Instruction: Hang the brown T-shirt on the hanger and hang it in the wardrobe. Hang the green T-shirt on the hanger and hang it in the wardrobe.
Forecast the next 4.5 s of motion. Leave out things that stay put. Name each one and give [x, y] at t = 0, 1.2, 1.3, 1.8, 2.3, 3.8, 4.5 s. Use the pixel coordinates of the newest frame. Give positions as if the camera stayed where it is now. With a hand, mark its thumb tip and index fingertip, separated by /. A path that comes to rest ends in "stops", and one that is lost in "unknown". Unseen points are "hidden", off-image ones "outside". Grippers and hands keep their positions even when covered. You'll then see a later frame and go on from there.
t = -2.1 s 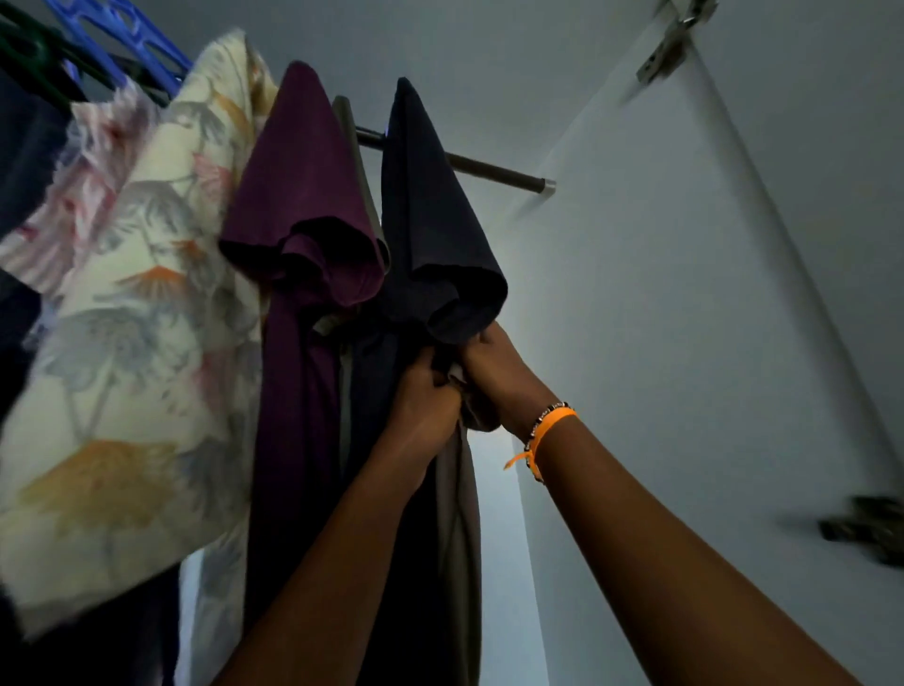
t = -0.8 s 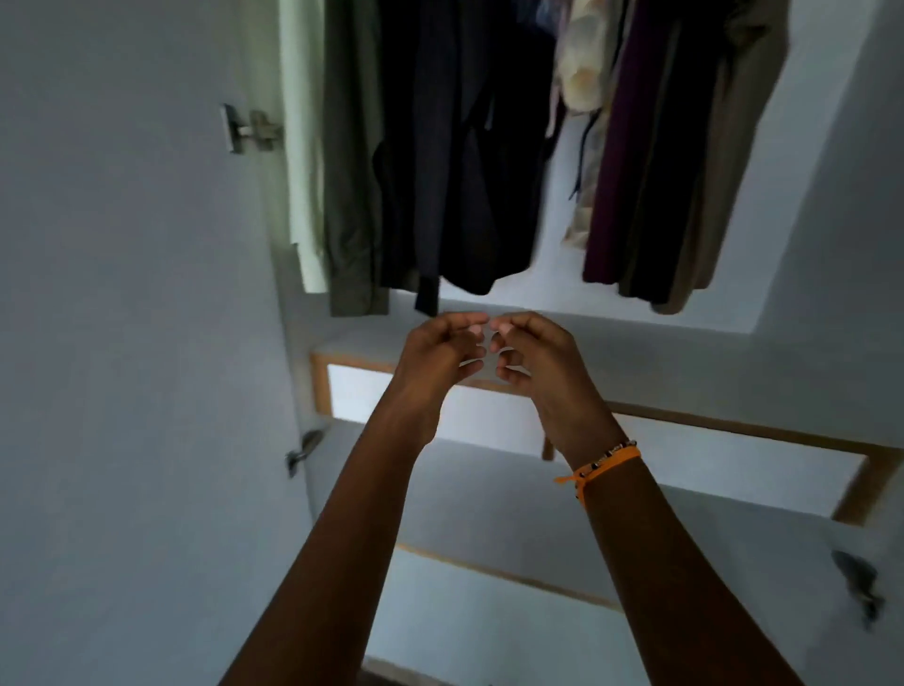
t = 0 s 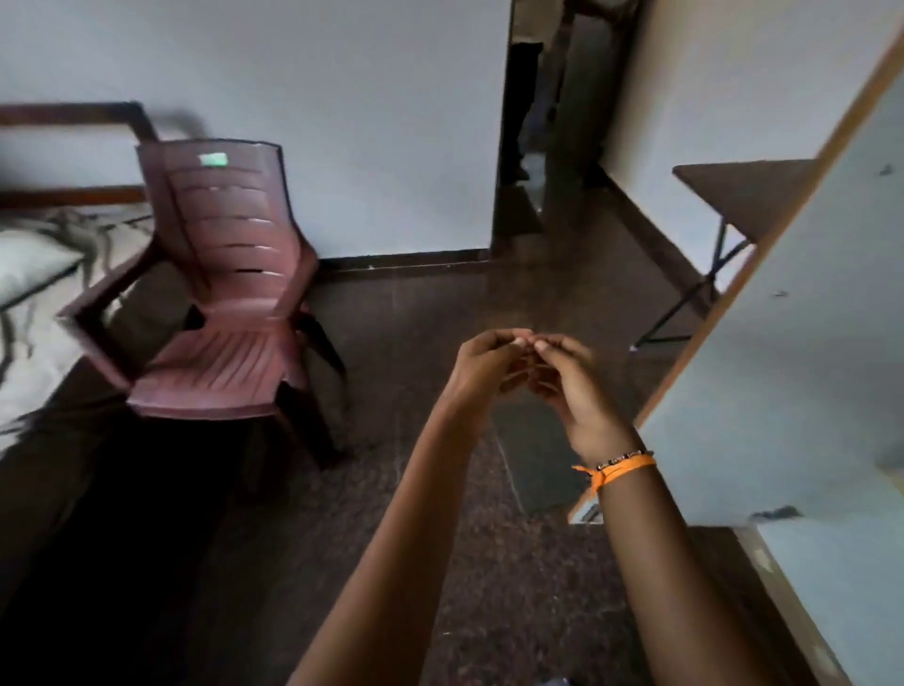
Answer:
left hand: [525, 346]/[537, 341] outside outside outside outside outside outside
right hand: [534, 345]/[527, 342] outside outside outside outside outside outside

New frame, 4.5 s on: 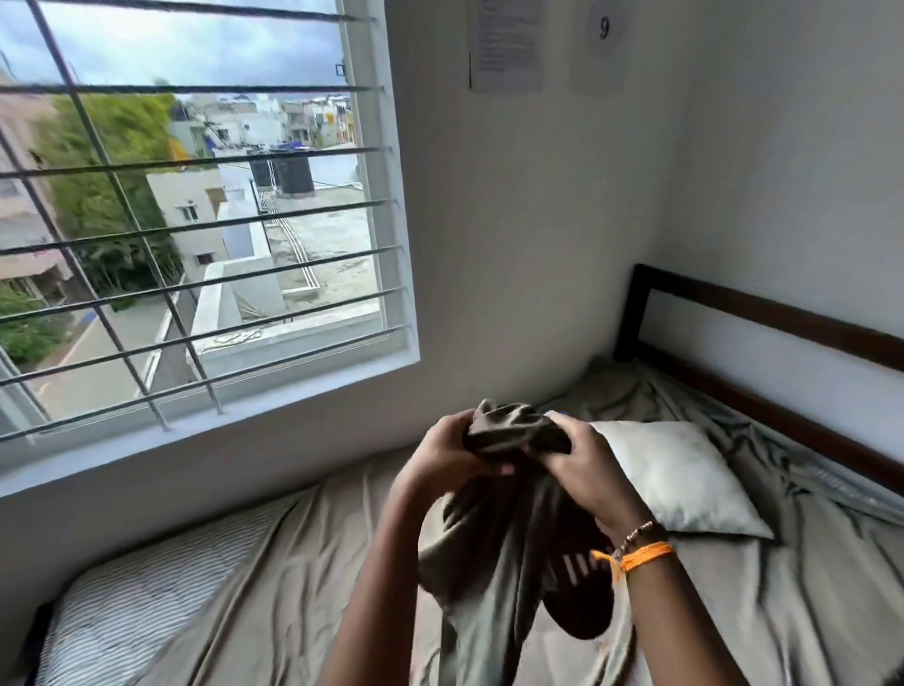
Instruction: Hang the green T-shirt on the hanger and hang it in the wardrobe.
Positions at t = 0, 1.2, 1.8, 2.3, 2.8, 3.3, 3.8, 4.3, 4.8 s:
green T-shirt with lettering: [506, 537] [541, 481] [578, 510] [580, 481] [572, 432] [567, 460] [564, 467] [588, 487] [578, 514]
left hand: [514, 476]/[504, 441] [547, 399]/[535, 401] [517, 397]/[502, 406] [481, 288]/[492, 298] [591, 487]/[569, 448] [540, 380]/[565, 388] [617, 443]/[610, 439] [518, 384]/[511, 412] [549, 429]/[539, 424]
right hand: [517, 446]/[516, 432] [582, 390]/[585, 367] [597, 401]/[582, 378] [598, 455]/[608, 451] [586, 321]/[565, 312] [577, 429]/[568, 431] [613, 372]/[619, 393] [610, 350]/[622, 378] [618, 357]/[613, 338]

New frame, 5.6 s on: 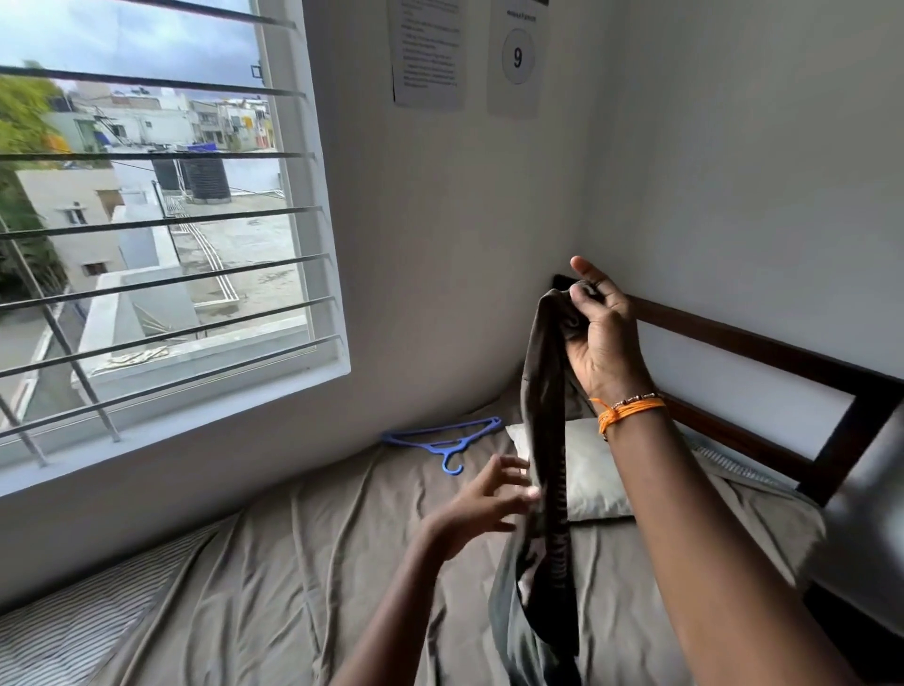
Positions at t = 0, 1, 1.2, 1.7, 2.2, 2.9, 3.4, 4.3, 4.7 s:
green T-shirt with lettering: [545, 495] [471, 528] [486, 511] [493, 523] [458, 524] [446, 554] [441, 542] [438, 527] [464, 542]
blue plastic hanger: [445, 441] [445, 441] [445, 441] [445, 441] [445, 441] [432, 454] [446, 386] [448, 412] [487, 438]
left hand: [540, 491]/[530, 479] [487, 423]/[481, 405] [410, 430]/[420, 423] [409, 429]/[413, 419] [421, 474]/[428, 479] [377, 515]/[382, 517] [357, 477]/[365, 476] [339, 400]/[349, 401] [367, 421]/[373, 426]
right hand: [566, 289]/[570, 258] [483, 357]/[486, 362] [493, 382]/[501, 365] [568, 449]/[547, 443] [482, 473]/[474, 472] [442, 456]/[436, 451] [474, 389]/[475, 398] [490, 380]/[500, 387] [532, 410]/[543, 415]

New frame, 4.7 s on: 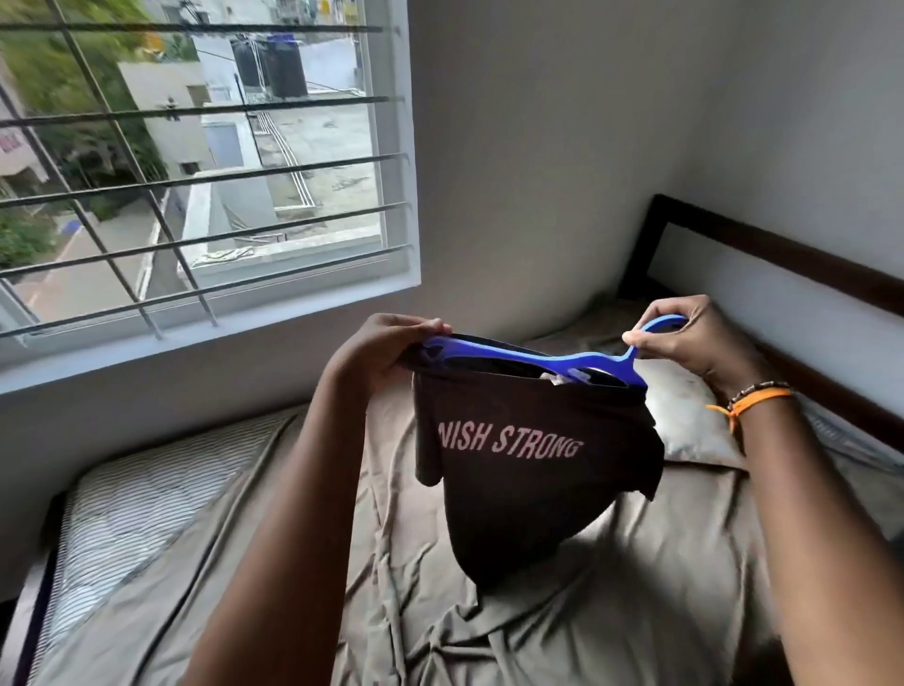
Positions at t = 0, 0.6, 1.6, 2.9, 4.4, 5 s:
green T-shirt with lettering: [530, 460] [594, 506] [531, 461] outside hidden hidden
blue plastic hanger: [565, 362] [583, 381] [541, 328] outside hidden hidden
left hand: [442, 329]/[448, 335] [612, 401]/[587, 370] [532, 285]/[538, 301] outside unknown
right hand: [622, 338]/[634, 344] [572, 339]/[568, 343] [670, 367]/[649, 364] outside unknown

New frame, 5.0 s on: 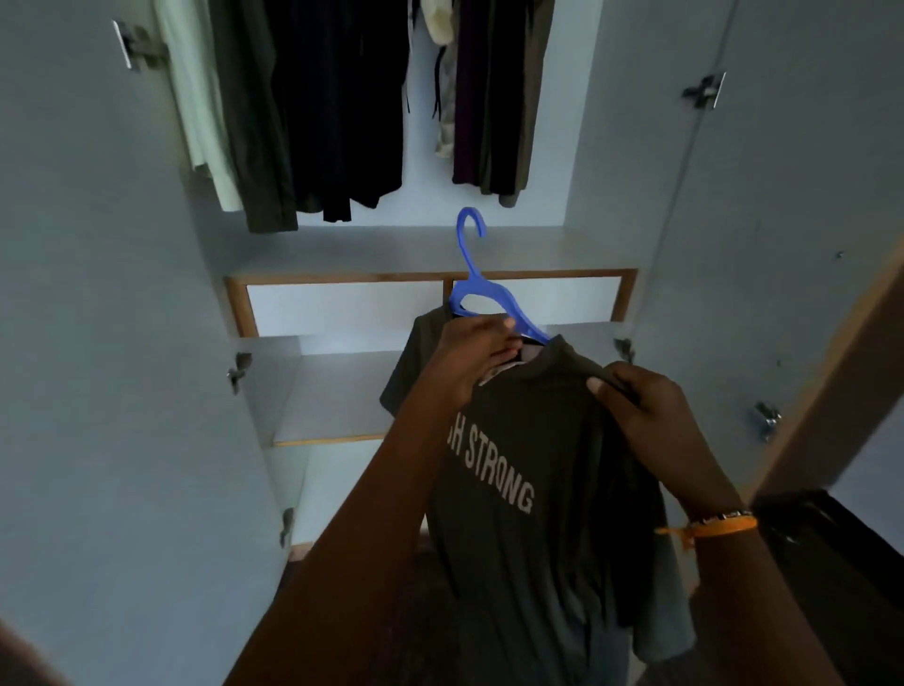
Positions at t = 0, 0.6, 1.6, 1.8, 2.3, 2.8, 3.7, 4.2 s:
green T-shirt with lettering: [537, 502] [544, 117] outside outside outside [515, 121] stops
blue plastic hanger: [483, 293] outside outside outside outside outside outside hidden
left hand: [514, 323]/[515, 326] [517, 121]/[527, 124] outside outside outside [550, 43]/[550, 15] [495, 191]/[502, 195] [281, 378]/[297, 374]
right hand: [587, 378]/[589, 399] [631, 28]/[632, 52] outside outside outside [551, 13]/[543, 10] [512, 185]/[494, 191] [294, 369]/[270, 381]

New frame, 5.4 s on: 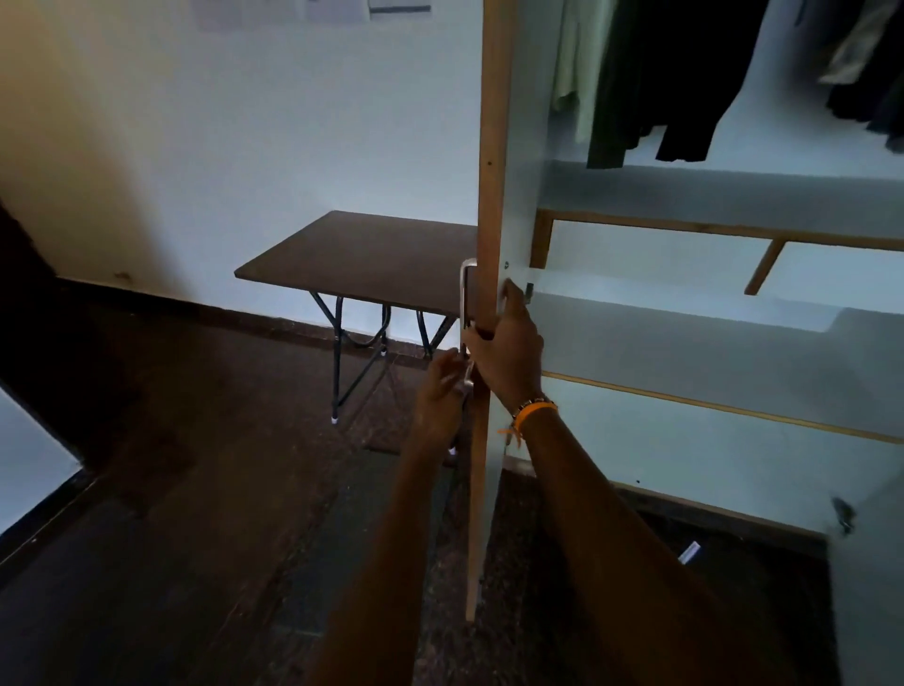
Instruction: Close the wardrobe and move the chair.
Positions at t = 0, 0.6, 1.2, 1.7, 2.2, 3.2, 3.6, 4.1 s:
wooden wardrobe door: [501, 269] [686, 228] [713, 178] [687, 170] [685, 155] outside stops
wooden wardrobe door: [873, 594] [873, 594] [873, 594] [873, 594] [873, 594] outside outside outside
left hand: [458, 384]/[461, 358] [690, 327]/[695, 323] [795, 255]/[788, 250] [783, 234]/[777, 235] [786, 232]/[779, 220] outside outside outside
right hand: [466, 322]/[508, 276] [730, 321]/[744, 292] [817, 245]/[820, 230] [799, 225]/[803, 218] [803, 225]/[817, 217] outside outside outside

